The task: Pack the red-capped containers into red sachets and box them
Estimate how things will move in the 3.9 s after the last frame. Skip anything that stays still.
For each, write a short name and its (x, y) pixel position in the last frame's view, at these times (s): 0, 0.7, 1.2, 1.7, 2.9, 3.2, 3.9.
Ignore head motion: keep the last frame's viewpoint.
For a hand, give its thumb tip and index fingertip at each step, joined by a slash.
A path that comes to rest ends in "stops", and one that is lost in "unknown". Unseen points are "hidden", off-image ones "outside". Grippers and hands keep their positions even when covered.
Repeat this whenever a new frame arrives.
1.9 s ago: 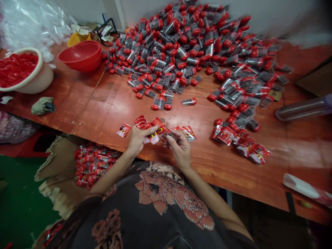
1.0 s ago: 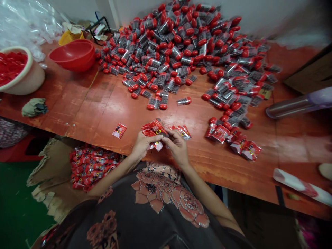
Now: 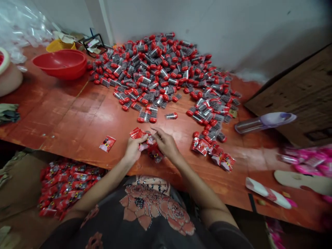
stack of red printed sachets: (140, 137) (135, 138) (133, 138) (133, 137) (135, 139) (136, 140) (135, 142)
red-capped container in red sachet: (154, 142) (160, 150) hidden hidden hidden hidden hidden
red-capped clear container: (172, 116) (168, 123) (149, 141) (150, 144) (148, 142) (150, 143) (153, 148)
left hand: (149, 135)/(146, 134) (142, 131)/(140, 133) (143, 132)/(140, 133) (146, 138)/(141, 135) (148, 146)/(144, 141) (149, 147)/(145, 143) (150, 146)/(145, 144)
right hand: (156, 132)/(153, 125) (167, 125)/(167, 117) (151, 148)/(149, 136) (152, 149)/(149, 138) (151, 152)/(152, 141) (151, 151)/(153, 139) (152, 151)/(153, 139)

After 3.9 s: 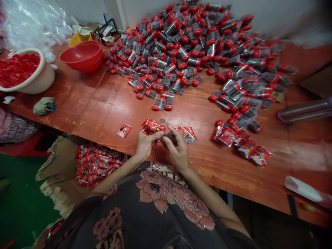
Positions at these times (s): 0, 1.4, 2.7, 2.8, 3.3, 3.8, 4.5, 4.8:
stack of red printed sachets: (149, 127) (152, 125) (149, 115) (150, 114) (154, 124) (155, 127) (158, 127) (155, 124)
red-capped clear container: (167, 134) (166, 128) (167, 128) (166, 129) (169, 128) (169, 131) (169, 133) (169, 127)
left hand: (164, 131)/(159, 130) (168, 129)/(163, 128) (163, 119)/(160, 117) (162, 117)/(159, 116) (169, 129)/(164, 130) (170, 131)/(166, 132) (174, 136)/(170, 128) (170, 130)/(163, 130)
right hand: (167, 137)/(168, 125) (168, 139)/(170, 129) (172, 137)/(173, 128) (171, 138)/(171, 129) (172, 138)/(175, 127) (172, 139)/(173, 131) (169, 141)/(171, 129) (170, 138)/(172, 126)

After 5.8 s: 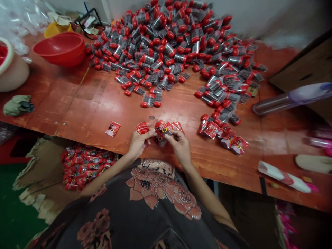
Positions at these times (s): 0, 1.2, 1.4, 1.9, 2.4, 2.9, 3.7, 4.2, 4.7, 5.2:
stack of red printed sachets: (143, 129) (132, 122) (133, 120) (131, 117) (135, 119) (139, 119) (139, 121) (136, 127) (140, 123) (138, 125)
red-capped clear container: (164, 129) (155, 138) (155, 138) hidden hidden hidden hidden hidden hidden hidden
red-capped clear container: (158, 100) (157, 108) (157, 109) (148, 125) (149, 126) (154, 125) (155, 127) (152, 129) (150, 125) (151, 127)
left hand: (154, 130)/(151, 126) (137, 113)/(134, 115) (137, 111)/(134, 114) (141, 112)/(137, 114) (151, 125)/(144, 112) (152, 123)/(147, 117) (152, 124)/(148, 122) (143, 120)/(144, 122) (153, 128)/(149, 125) (151, 125)/(148, 125)

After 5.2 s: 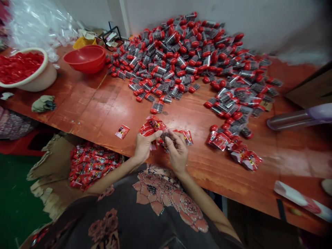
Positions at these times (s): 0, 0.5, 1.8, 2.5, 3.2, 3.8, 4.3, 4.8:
stack of red printed sachets: (148, 129) (147, 125) (140, 121) (147, 128) (150, 129) (147, 128) (147, 127) (153, 131)
red-capped clear container: (163, 131) (163, 132) (159, 132) (159, 135) (161, 133) (161, 132) (162, 133) (166, 138)
left hand: (162, 130)/(158, 129) (161, 128)/(157, 126) (151, 121)/(148, 123) (159, 132)/(156, 132) (162, 132)/(160, 133) (159, 130)/(157, 130) (160, 129)/(156, 129) (165, 135)/(161, 136)
right hand: (168, 139)/(169, 129) (167, 139)/(167, 129) (167, 141)/(164, 129) (165, 144)/(163, 132) (164, 142)/(165, 133) (164, 139)/(164, 129) stops

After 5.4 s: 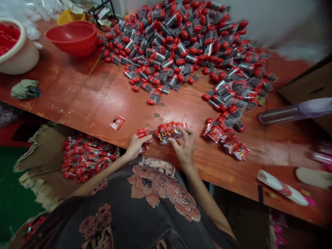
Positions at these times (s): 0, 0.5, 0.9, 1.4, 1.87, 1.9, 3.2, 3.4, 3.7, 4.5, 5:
stack of red printed sachets: (142, 136) (137, 145) (65, 169) (100, 128) (138, 120) (138, 120) (142, 111) (146, 111) (143, 109) (147, 109) (146, 112)
red-capped container in red sachet: (169, 131) (151, 141) (74, 160) hidden hidden hidden hidden hidden hidden hidden hidden
red-capped clear container: (164, 133) (149, 141) (71, 163) hidden hidden hidden hidden hidden hidden hidden hidden
red-capped clear container: (161, 136) (147, 141) (69, 164) hidden hidden hidden hidden hidden hidden hidden hidden
red-capped clear container: (157, 98) (157, 98) (157, 98) (157, 98) (157, 98) (157, 98) (167, 112) (165, 116) (163, 118) stops
bunch of filled red sachets: (176, 130) (154, 138) (75, 157) hidden hidden hidden hidden hidden hidden hidden hidden
left hand: (152, 135)/(149, 129) (144, 145)/(144, 137) (73, 161)/(73, 160) (102, 123)/(105, 119) (139, 114)/(139, 112) (140, 114)/(139, 112) (148, 106)/(145, 106) (153, 106)/(150, 106) (154, 107)/(150, 108) (161, 115)/(156, 112) (160, 117)/(155, 114)
right hand: (170, 137)/(177, 125) (148, 147)/(148, 133) (81, 170)/(72, 155) (110, 133)/(113, 129) (149, 115)/(146, 116) (149, 115)/(146, 115) (165, 112)/(165, 104) (166, 118)/(167, 109) (163, 120)/(162, 113) (165, 121)/(166, 114) (163, 123)/(165, 115)

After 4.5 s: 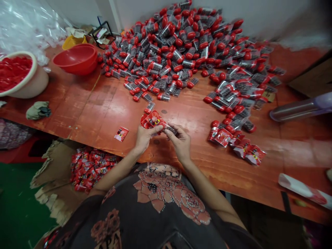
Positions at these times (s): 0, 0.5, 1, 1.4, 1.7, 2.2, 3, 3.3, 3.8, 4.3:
stack of red printed sachets: (148, 121) (148, 124) (145, 127) (150, 125) (150, 124) (152, 126) (141, 127) (132, 124) stops
red-capped clear container: (165, 127) (164, 128) (165, 130) (165, 130) (164, 128) (163, 128) (154, 127) hidden hidden hidden
red-capped clear container: (149, 108) (149, 108) (149, 108) (149, 108) (149, 108) (149, 108) (149, 108) (148, 109) (150, 123) (152, 125)
left hand: (162, 125)/(158, 122) (162, 128)/(157, 125) (156, 124)/(154, 125) (163, 129)/(160, 127) (164, 130)/(160, 128) (163, 130)/(161, 129) (150, 124)/(147, 123) (137, 119)/(134, 119) (136, 117)/(133, 118) (139, 117)/(136, 118)
right hand: (167, 131)/(168, 123) (166, 133)/(167, 125) (167, 134)/(168, 126) (167, 134)/(168, 125) (166, 134)/(167, 124) (165, 134)/(164, 125) (152, 126)/(150, 121) (149, 114)/(143, 112) (150, 127)/(148, 118) (152, 128)/(150, 121)

